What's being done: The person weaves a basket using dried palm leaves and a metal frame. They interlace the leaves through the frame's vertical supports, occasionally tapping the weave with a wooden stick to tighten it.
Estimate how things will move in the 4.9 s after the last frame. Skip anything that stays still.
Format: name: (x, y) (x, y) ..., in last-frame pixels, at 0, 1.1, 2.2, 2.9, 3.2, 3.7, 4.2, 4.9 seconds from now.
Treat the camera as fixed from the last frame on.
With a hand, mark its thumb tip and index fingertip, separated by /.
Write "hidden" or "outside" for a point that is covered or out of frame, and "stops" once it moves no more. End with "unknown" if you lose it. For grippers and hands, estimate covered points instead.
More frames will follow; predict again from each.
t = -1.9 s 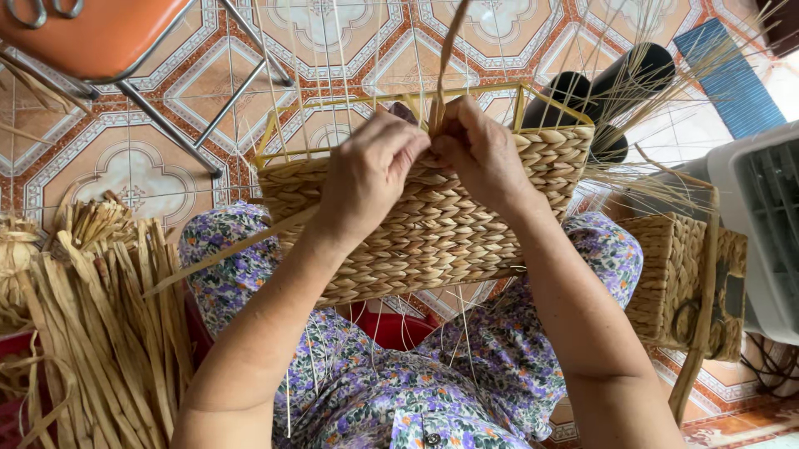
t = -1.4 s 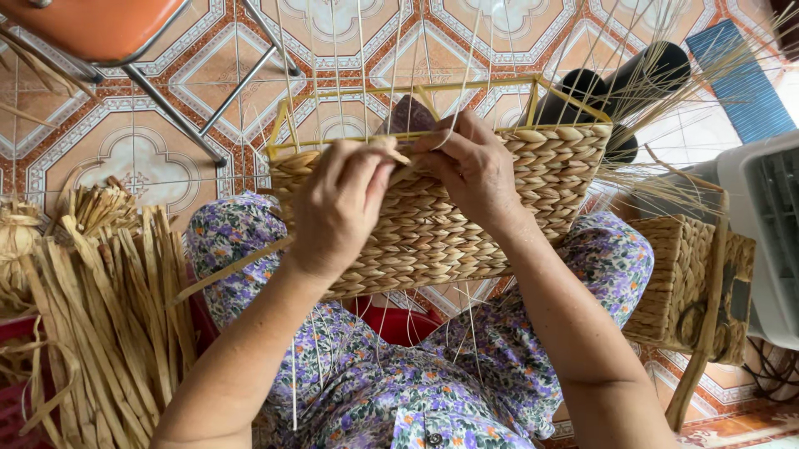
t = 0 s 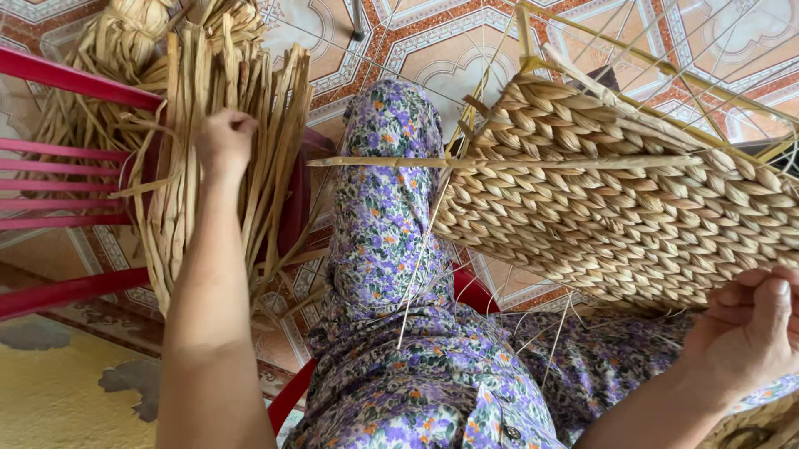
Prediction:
woven basket on yellow metal frame: (624, 200) (624, 200) (654, 218) (649, 223) stops
long dried palm leaf strip: hidden hidden (487, 125) (419, 133) (414, 150) (421, 174) (439, 135) (535, 61)
shorter dried palm leaf strip: (499, 163) (499, 163) (439, 168) (632, 5) (763, 102) (453, 66) (438, 55) (678, 42)
left hand: (253, 120)/(248, 120) (586, 94)/(599, 79) (694, 174)/(727, 147) (777, 167)/(753, 138) (747, 140)/(764, 111) (608, 133)/(617, 113) (623, 132)/(643, 125) (674, 130)/(698, 107)
right hand: (773, 297)/(765, 288) (773, 219)/(788, 203) (752, 118)/(766, 120) (717, 140)/(739, 132) (724, 139)/(745, 134) (704, 142)/(717, 138) (716, 138)/(734, 129) (690, 128)/(716, 115)

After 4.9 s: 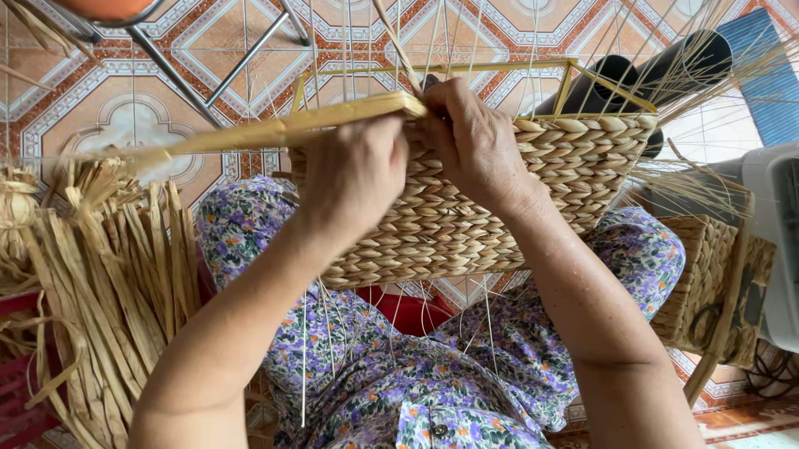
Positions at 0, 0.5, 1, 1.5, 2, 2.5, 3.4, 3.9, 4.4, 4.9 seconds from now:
long dried palm leaf strip: (275, 128) (201, 56) (215, 139) (229, 217) (171, 247) (222, 288) (141, 234) (309, 45) (136, 262) (181, 277)
shorter dried palm leaf strip: (399, 52) (363, 57) (243, 276) (208, 215) (166, 143) (287, 72) (195, 155) (187, 156) hidden hidden
left hand: (413, 124)/(414, 102) (344, 132)/(387, 138) (378, 162)/(364, 141) (382, 169)/(401, 131) (384, 151)/(362, 146) (403, 153)/(400, 150) (350, 145)/(348, 131) (362, 120)/(366, 105) (356, 163)/(356, 132) (335, 154)/(312, 150)
right hand: (428, 115)/(435, 99) (417, 112)/(418, 101) (418, 134)/(419, 127) (425, 122)/(429, 105) (400, 123)/(405, 113) (399, 117)/(404, 110) (391, 142)/(393, 126) (386, 114)/(393, 102) (368, 123)/(370, 109) (376, 126)/(381, 122)

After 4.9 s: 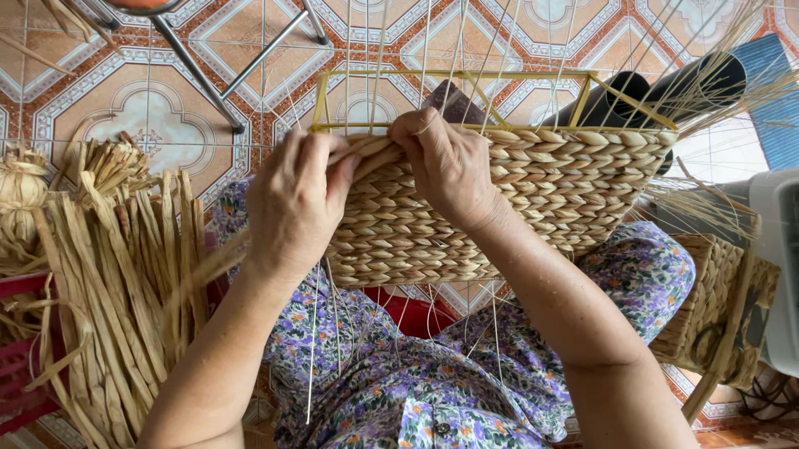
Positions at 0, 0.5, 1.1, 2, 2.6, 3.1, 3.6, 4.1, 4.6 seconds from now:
woven basket on yellow metal frame: (481, 197) (480, 205) (460, 200) (464, 199) (462, 201) (464, 201) (491, 202) (484, 207) (485, 206)
long dried palm leaf strip: (206, 268) (223, 267) (197, 264) (202, 264) (199, 265) (197, 266) (238, 260) (140, 265) (257, 104)
left hand: (357, 157)/(336, 151) (339, 155)/(311, 156) (318, 157)/(315, 163) (323, 157)/(320, 170) (325, 157)/(313, 180) (327, 156)/(325, 167) (377, 172)/(357, 164) (337, 156)/(329, 148) (373, 125)/(380, 109)
right hand: (400, 132)/(406, 128) (439, 160)/(440, 131) (663, 217)/(685, 202) (587, 201)/(632, 180) (586, 202)/(629, 181) (588, 200)/(630, 179) (524, 190)/(524, 169) (377, 155)/(371, 134) (399, 124)/(400, 110)

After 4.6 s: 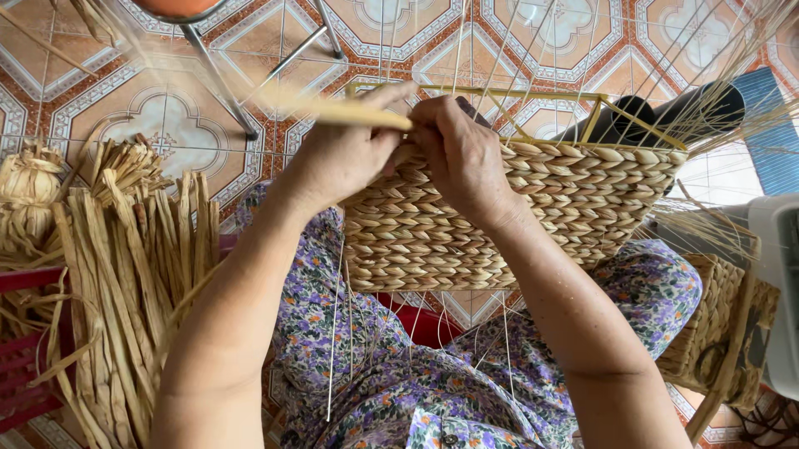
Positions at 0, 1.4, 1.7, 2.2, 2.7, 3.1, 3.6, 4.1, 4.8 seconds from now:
long dried palm leaf strip: (293, 102) (145, 189) (189, 185) (197, 106) (229, 56) (217, 184) (188, 181) (252, 94) (221, 318)
shorter dried palm leaf strip: hidden hidden hidden hidden hidden (225, 244) hidden hidden (280, 64)
left hand: (397, 128)/(404, 113) (349, 154)/(346, 142) (355, 138)/(361, 145) (365, 158)/(346, 156) (353, 115)/(361, 116) (348, 153)/(310, 105) (333, 174)/(320, 149) (335, 162)/(309, 163) (347, 141)/(361, 144)
right hand: (422, 128)/(425, 114) (382, 161)/(379, 128) (386, 146)/(388, 135) (385, 138)/(391, 127) (394, 122)/(398, 111) (372, 136)/(367, 122) (372, 131)/(377, 117) (355, 145)/(358, 134) (357, 142)/(361, 128)

